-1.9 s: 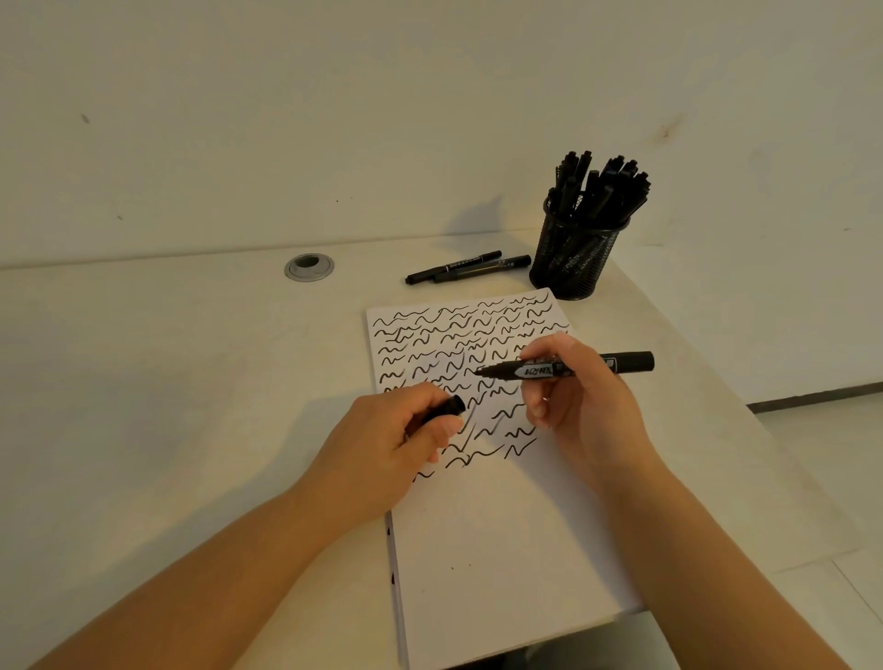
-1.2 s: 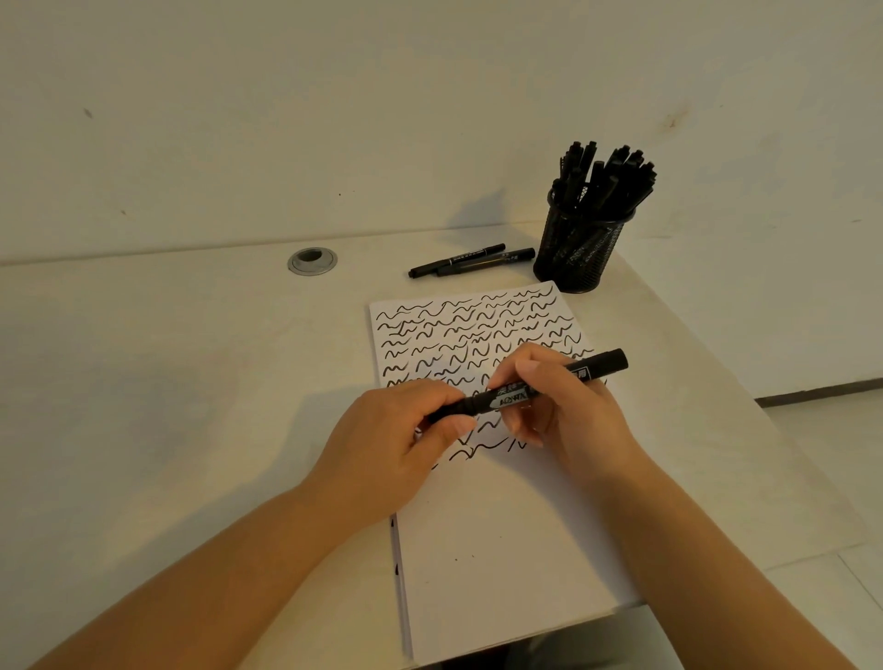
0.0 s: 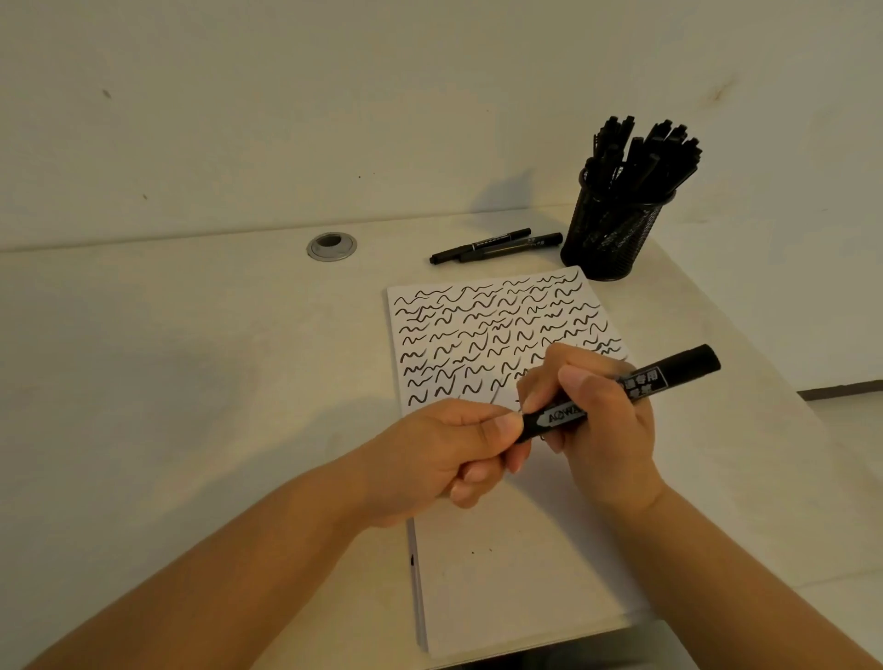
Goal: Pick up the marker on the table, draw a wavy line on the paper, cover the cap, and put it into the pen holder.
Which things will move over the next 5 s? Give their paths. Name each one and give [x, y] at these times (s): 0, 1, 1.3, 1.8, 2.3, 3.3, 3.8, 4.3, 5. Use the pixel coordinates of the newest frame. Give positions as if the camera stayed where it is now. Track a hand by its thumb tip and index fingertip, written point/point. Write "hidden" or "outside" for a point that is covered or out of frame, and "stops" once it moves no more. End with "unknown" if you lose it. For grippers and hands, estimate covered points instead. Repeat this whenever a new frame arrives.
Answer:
black marker with white label: [607, 395] [597, 278] [719, 170] [697, 138] [681, 133] [650, 149] hidden hidden hidden
thick black marker: [510, 249] [510, 249] [510, 249] [517, 244] [519, 250] [503, 156] [613, 311] [653, 384] [696, 356]
left hand: [524, 418]/[521, 469] [552, 316]/[543, 321] [487, 269]/[482, 256] [499, 251]/[490, 235] [502, 253]/[493, 246] [473, 187]/[472, 198] [585, 324]/[571, 321] [603, 401]/[565, 414] [473, 368]/[489, 406]
right hand: [556, 371]/[526, 417] [582, 282]/[573, 264] [704, 149]/[678, 163] [684, 126]/[693, 112] [648, 135]/[736, 46] [640, 149]/[652, 116] [588, 262]/[577, 309] [598, 349]/[595, 391] [629, 352]/[629, 349]

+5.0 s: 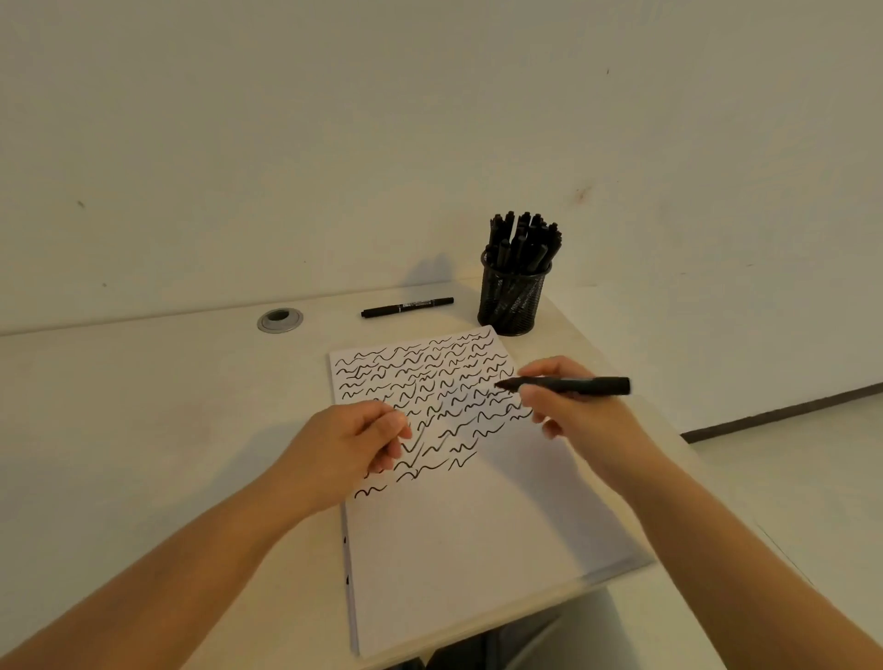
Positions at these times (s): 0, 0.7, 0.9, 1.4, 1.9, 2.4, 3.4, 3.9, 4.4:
thick black marker: [563, 385] [541, 406] [554, 403] [548, 368] [518, 381] [506, 410] [526, 417] [517, 406] [463, 360]
left hand: [399, 411]/[412, 441] [443, 414]/[441, 429] [443, 417]/[439, 435] [436, 413]/[441, 423] [440, 415]/[445, 424] [453, 426]/[456, 430] [468, 435]/[468, 474] [468, 428]/[472, 465] [435, 384]/[434, 437]
right hand: [520, 388]/[518, 385] [509, 417]/[509, 427] [525, 415]/[525, 424] [535, 352]/[514, 361] [505, 369]/[488, 383] [484, 390]/[483, 417] [489, 403]/[478, 435] [478, 388]/[470, 433] [453, 388]/[445, 368]

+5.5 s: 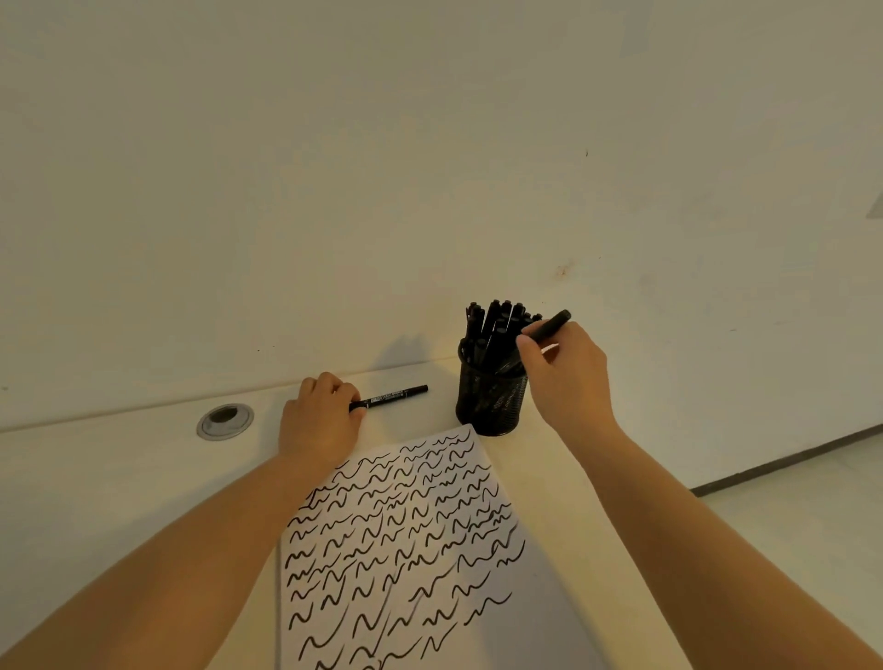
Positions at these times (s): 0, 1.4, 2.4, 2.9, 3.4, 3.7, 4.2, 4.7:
slim double-ended black marker: [379, 399] [437, 466] [452, 583] [573, 542] [599, 547] [578, 565] [625, 559] [593, 533]
left hand: [363, 400]/[355, 393] [407, 490]/[423, 474] [400, 594]/outside [388, 574]/[400, 614] [387, 574]/[398, 597] [387, 574]/[395, 601] [386, 577]/[397, 606] [406, 598]/[411, 592]
right hand: [523, 331]/[521, 334] [445, 437]/[423, 451] [436, 530]/[417, 590] [555, 512]/[532, 535] [560, 531]/[563, 546] [536, 553]/[543, 574] [579, 537]/[585, 560] [546, 506]/[544, 516]

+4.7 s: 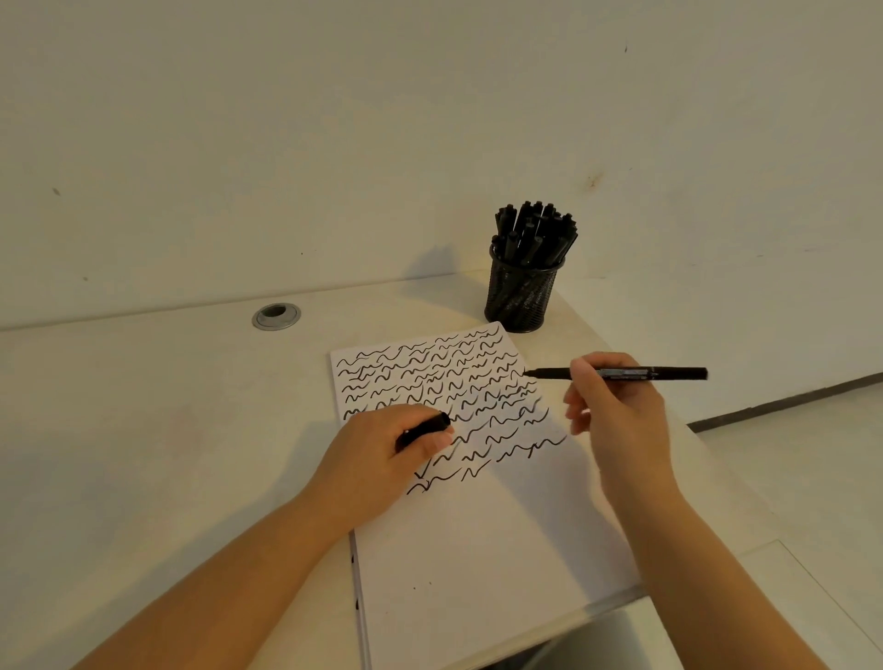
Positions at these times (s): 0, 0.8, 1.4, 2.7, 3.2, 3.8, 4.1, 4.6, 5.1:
slim double-ended black marker: [615, 373] [544, 372] [524, 383] [479, 392] [452, 373] [540, 304] [612, 259] [601, 225] [585, 232]
left hand: [451, 429]/[454, 430] [435, 419]/[442, 415] [439, 426]/[445, 430] [427, 410]/[440, 441] [415, 393]/[427, 416] [517, 311]/[508, 291] [537, 308]/[484, 264] [546, 293]/[497, 245] [548, 295]/[505, 260]
right hand: [573, 361]/[572, 366] [532, 356]/[525, 371] [514, 363]/[509, 383] [462, 385]/[464, 397] [458, 381]/[467, 411] [529, 311]/[542, 320] [606, 239]/[595, 257] [599, 212]/[585, 220] [573, 231]/[602, 195]

